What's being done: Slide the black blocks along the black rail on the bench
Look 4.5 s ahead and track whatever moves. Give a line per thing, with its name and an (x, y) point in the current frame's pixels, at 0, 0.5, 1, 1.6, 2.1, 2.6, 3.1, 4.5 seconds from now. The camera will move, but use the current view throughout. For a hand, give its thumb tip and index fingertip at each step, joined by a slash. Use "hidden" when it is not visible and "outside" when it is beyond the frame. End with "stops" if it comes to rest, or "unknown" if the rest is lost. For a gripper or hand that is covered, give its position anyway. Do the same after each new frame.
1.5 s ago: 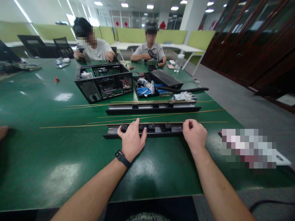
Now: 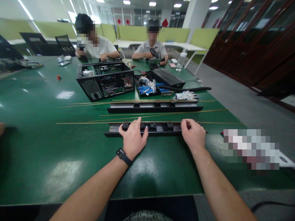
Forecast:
left hand: (145, 128)/(141, 118) (147, 128)/(141, 117) (147, 128)/(141, 117) (147, 128)/(140, 117) (149, 129)/(142, 117) (150, 129)/(146, 117) (150, 130)/(148, 119) (154, 128)/(156, 119)

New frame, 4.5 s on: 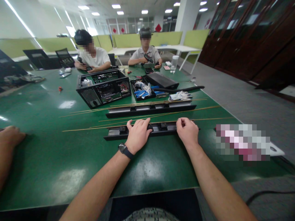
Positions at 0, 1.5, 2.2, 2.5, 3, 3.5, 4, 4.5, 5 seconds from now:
left hand: (149, 129)/(151, 120) (152, 137)/(144, 125) (150, 136)/(145, 124) (148, 135)/(144, 124) (149, 134)/(145, 123) (149, 132)/(144, 124) stops

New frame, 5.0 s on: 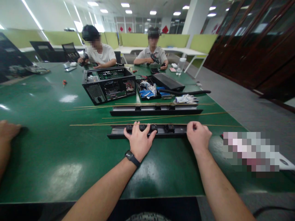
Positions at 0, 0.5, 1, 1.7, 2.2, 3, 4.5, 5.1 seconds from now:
long thin brass rod: (159, 125) (171, 125) (172, 124) (182, 124) (186, 125) (196, 124) (194, 124) (198, 125)
right hand: (191, 124)/(189, 125) (202, 124)/(200, 125) (198, 123)/(196, 124) (207, 124)/(205, 124) (214, 125)/(210, 122) (224, 125)/(222, 122) (206, 122)/(208, 122) (216, 124)/(219, 121)

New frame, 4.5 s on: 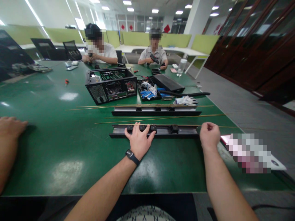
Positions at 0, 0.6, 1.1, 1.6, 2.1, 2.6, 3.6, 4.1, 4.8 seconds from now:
long thin brass rod: (193, 125) (197, 126) (194, 126) (182, 126) (173, 125) (168, 125) (163, 125) (162, 125) (152, 125)
right hand: (204, 124)/(206, 124) (214, 125)/(216, 123) (206, 125)/(206, 125) (191, 124)/(190, 124) (184, 125)/(182, 126) (188, 125)/(185, 126) (177, 128)/(174, 125) (187, 127)/(185, 124) (181, 127)/(179, 125)

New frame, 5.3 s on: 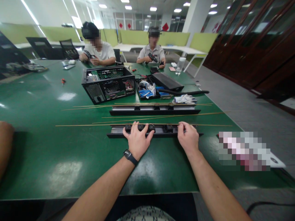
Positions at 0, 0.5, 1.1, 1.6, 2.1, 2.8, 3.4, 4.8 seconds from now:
long thin brass rod: (146, 125) (143, 124) (136, 125) (132, 125) (130, 125) (127, 124) (123, 124) (123, 124)
right hand: (182, 125)/(180, 123) (184, 124)/(182, 124) (181, 125)/(178, 124) (182, 124)/(180, 124) (183, 124)/(180, 124) (178, 125)/(176, 124) (175, 126)/(175, 123) (183, 124)/(180, 123)

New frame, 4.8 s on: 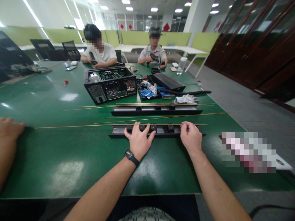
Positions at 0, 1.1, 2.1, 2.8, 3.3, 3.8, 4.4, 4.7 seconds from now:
long thin brass rod: (124, 125) (136, 125) (144, 124) (153, 124) stops
right hand: (185, 125)/(182, 123) (190, 124)/(188, 124) (186, 124)/(185, 125) (188, 124)/(187, 125) (178, 125)/(178, 124) (175, 126)/(176, 124) (168, 129)/(175, 123) (169, 129)/(175, 123)

